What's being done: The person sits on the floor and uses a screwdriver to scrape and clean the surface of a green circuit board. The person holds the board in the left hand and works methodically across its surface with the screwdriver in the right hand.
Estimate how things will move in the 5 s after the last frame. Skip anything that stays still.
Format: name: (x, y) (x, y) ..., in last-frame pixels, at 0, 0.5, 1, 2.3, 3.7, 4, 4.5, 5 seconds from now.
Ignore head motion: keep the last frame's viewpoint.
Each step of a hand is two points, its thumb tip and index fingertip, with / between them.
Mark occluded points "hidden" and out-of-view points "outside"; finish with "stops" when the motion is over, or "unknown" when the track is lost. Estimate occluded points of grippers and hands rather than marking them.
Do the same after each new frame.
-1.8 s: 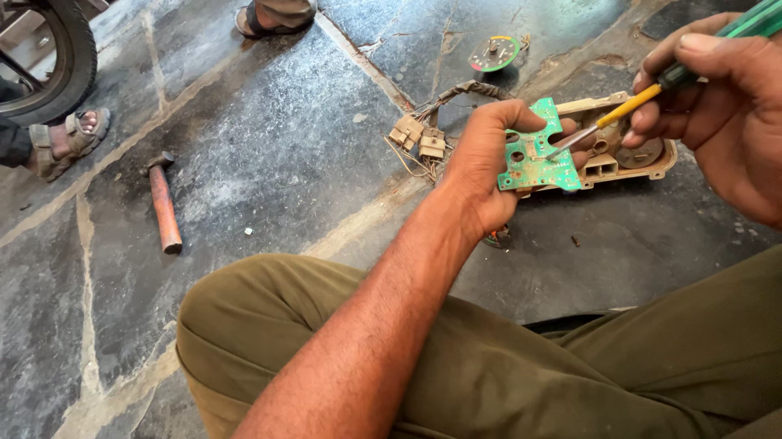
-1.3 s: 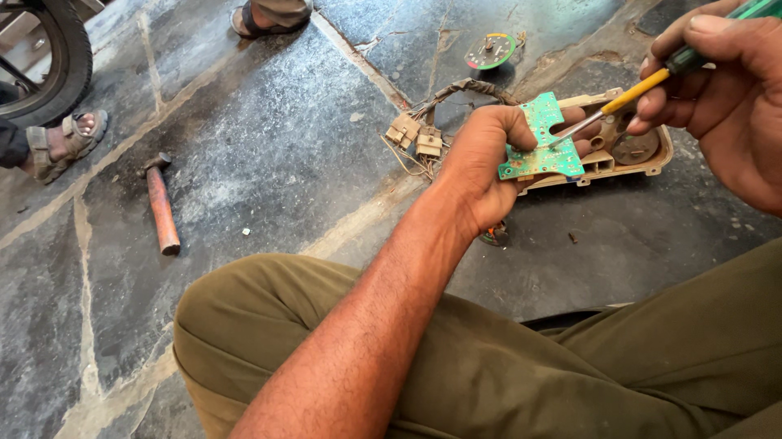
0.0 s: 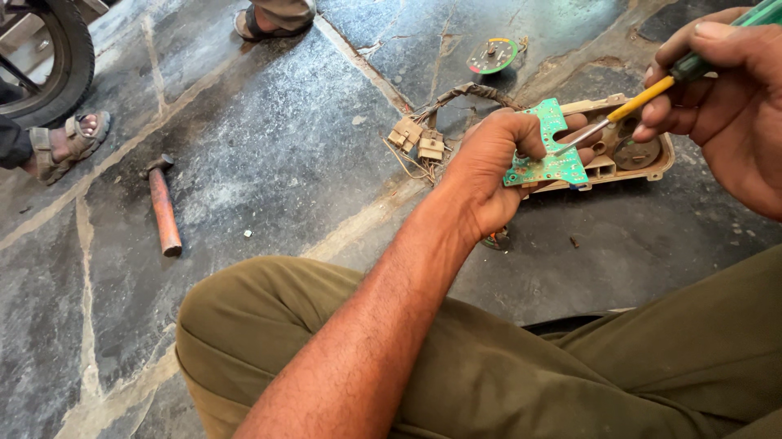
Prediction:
green and yellow screwdriver: (671, 80) (677, 77) (682, 76) (689, 80) (682, 88) stops
left hand: (541, 150)/(575, 119) (535, 150)/(583, 123) (535, 148)/(567, 119) (531, 144)/(567, 113) (532, 146)/(567, 118) (532, 144)/(566, 116) (530, 141)/(565, 112) (528, 140)/(560, 108)
right hand: (714, 39)/(679, 59) (718, 37)/(683, 56) (724, 34)/(691, 72) (739, 64)/(705, 70) (727, 62)/(701, 76) (724, 62)/(697, 79) (723, 61)/(693, 78) (724, 61)/(697, 74)

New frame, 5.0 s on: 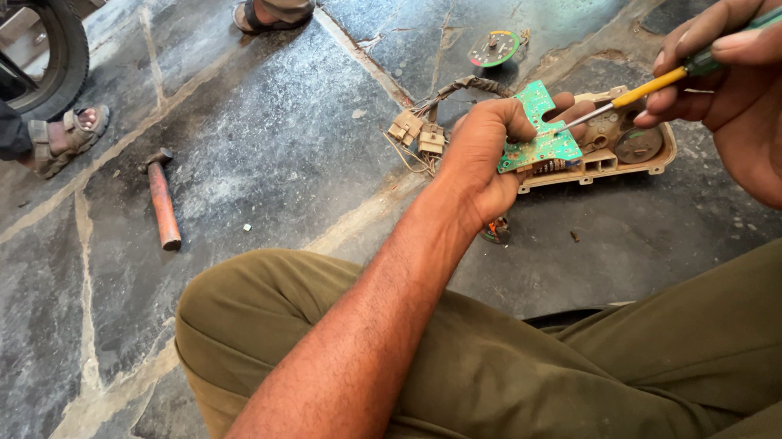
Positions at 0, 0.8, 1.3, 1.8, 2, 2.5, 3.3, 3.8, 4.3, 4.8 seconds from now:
green and yellow screwdriver: (683, 72) (681, 75) (673, 78) (668, 81) (663, 83) (664, 79) (670, 71) (677, 77) (661, 89) (665, 82)
left hand: (529, 132)/(562, 100) (530, 133)/(560, 102) (529, 134)/(555, 105) (529, 134)/(550, 104) (530, 134)/(548, 105) (531, 130)/(559, 99) (535, 132)/(561, 98) (532, 133)/(521, 105) (532, 128)/(550, 105) (532, 129)/(534, 101)
right hand: (727, 50)/(700, 63) (725, 54)/(692, 58) (717, 56)/(689, 57) (711, 54)/(682, 57) (705, 57)/(672, 63) (710, 52)/(668, 62) (713, 44)/(674, 61) (715, 53)/(688, 69) (702, 65)/(670, 65) (713, 55)/(675, 61)

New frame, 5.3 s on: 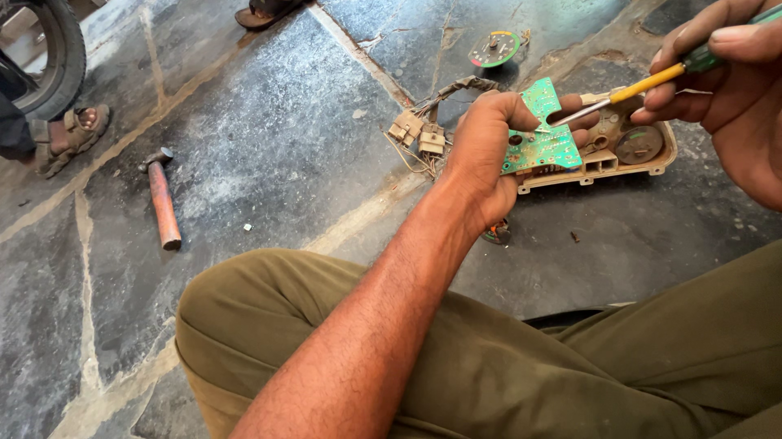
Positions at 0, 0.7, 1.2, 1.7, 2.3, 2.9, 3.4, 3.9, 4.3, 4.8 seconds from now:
green circuit board: (541, 133) (542, 130) (541, 134) (543, 138) (550, 127) (551, 123) (557, 129) (561, 135) stops
green and yellow screwdriver: (682, 68) (678, 71) (672, 71) (666, 79) (691, 65) (746, 55) (659, 112) (639, 124) (638, 123) (655, 108)
left hand: (532, 122)/(575, 102) (535, 113)/(546, 86) (532, 131)/(538, 93) (535, 136)/(492, 84) (547, 132)/(505, 76) (545, 131)/(500, 68) (533, 49)/(597, 85) (528, 44)/(591, 81) (530, 45)/(595, 92) (524, 42)/(611, 96)
right hand: (721, 44)/(681, 57) (717, 44)/(675, 58) (713, 45)/(675, 55) (711, 45)/(681, 51) (730, 30)/(691, 50) (726, 31)/(694, 48) (588, 130)/(589, 113) (590, 141)/(596, 118) (592, 134)/(610, 136) (604, 123)/(596, 106)

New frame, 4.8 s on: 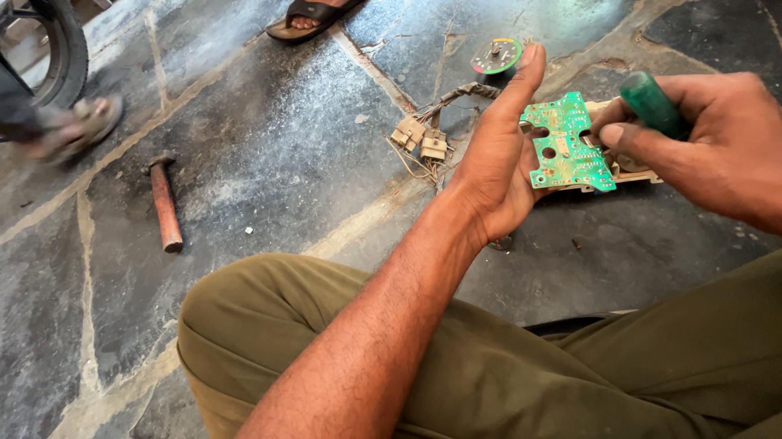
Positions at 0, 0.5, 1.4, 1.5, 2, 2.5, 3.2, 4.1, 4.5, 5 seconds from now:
green and yellow screwdriver: (660, 115) (648, 121) (689, 94) (689, 94) (688, 99) (690, 109) (698, 95) (685, 96) stops
left hand: (529, 48)/(615, 102) (532, 47)/(603, 94) (582, 105)/(598, 107) (584, 108)/(597, 107) (598, 111)/(601, 103) (590, 108)/(572, 85) (603, 131)/(548, 92) (584, 105)/(570, 94) (589, 105)/(603, 106) (601, 127)/(583, 97)
right hand: (608, 130)/(600, 112) (598, 145)/(600, 123) (630, 94)/(617, 93) (631, 93)/(617, 93) (632, 95)/(616, 92) (623, 114)/(622, 92) (646, 85)/(625, 99) (637, 98)/(631, 112) (638, 92)/(630, 109) (635, 99)/(630, 112)

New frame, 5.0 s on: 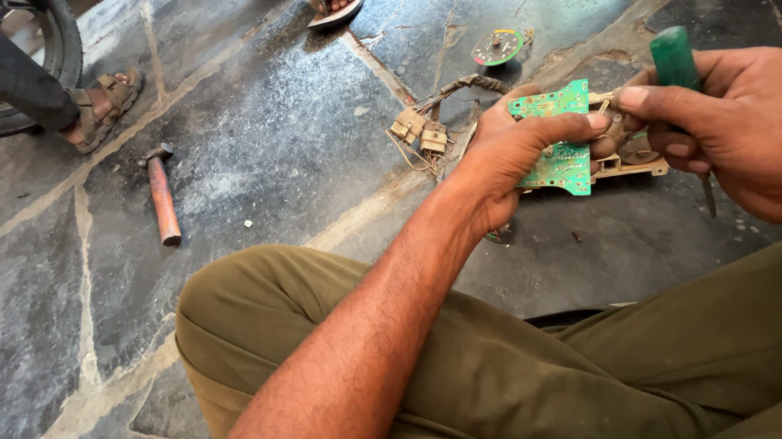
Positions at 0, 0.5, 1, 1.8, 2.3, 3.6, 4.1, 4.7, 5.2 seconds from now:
green circuit board: (555, 145) (556, 147) (561, 141) (532, 141) (538, 141) stops
green and yellow screwdriver: (682, 90) (674, 95) (675, 91) (706, 54) (668, 75) (640, 89) (682, 55) (642, 81) (648, 80)
left hand: (601, 121)/(582, 92) (595, 119)/(588, 107) (538, 63)/(592, 106) (480, 86)/(538, 99) (480, 82)/(521, 91) (478, 82)/(519, 96) (477, 79)/(544, 98) (480, 75)/(523, 90) (546, 105)/(566, 103)
right hand: (634, 93)/(629, 107) (631, 107)/(614, 114) (634, 96)/(628, 104) (778, 55)/(725, 68) (707, 34)/(674, 65) (695, 65)/(717, 27) (701, 51)/(686, 47) (644, 79)/(639, 64) (650, 77)/(642, 65)

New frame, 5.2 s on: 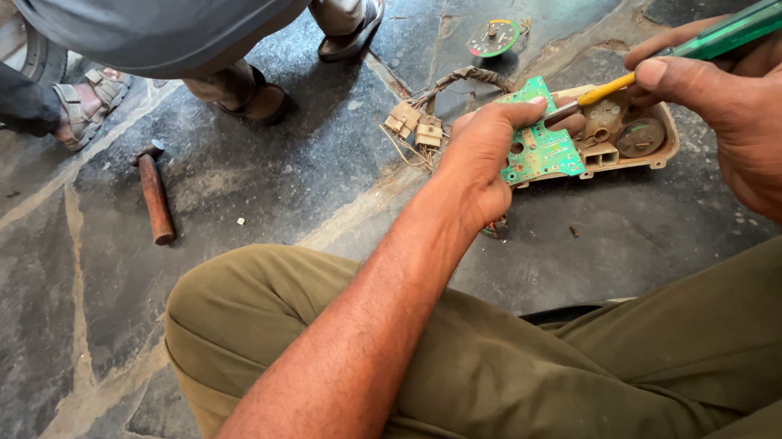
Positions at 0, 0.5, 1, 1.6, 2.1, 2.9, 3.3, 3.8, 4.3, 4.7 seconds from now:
green and yellow screwdriver: (648, 72) (662, 62) (674, 59) (643, 122) (657, 121) (640, 144) (641, 141) (645, 135) (656, 137) (646, 143)
left hand: (542, 99)/(563, 97) (521, 96)/(561, 93) (521, 95)/(570, 89) (522, 82)/(553, 92) (517, 86)/(532, 102) stops
right hand: (650, 68)/(641, 57) (674, 62)/(685, 16) (682, 51)/(679, 35) (584, 122)/(579, 105) (605, 126)/(588, 119) (585, 139)/(576, 110) (586, 140)/(577, 117) (588, 137)/(573, 120) (592, 145)/(580, 128) (590, 147)/(576, 132)

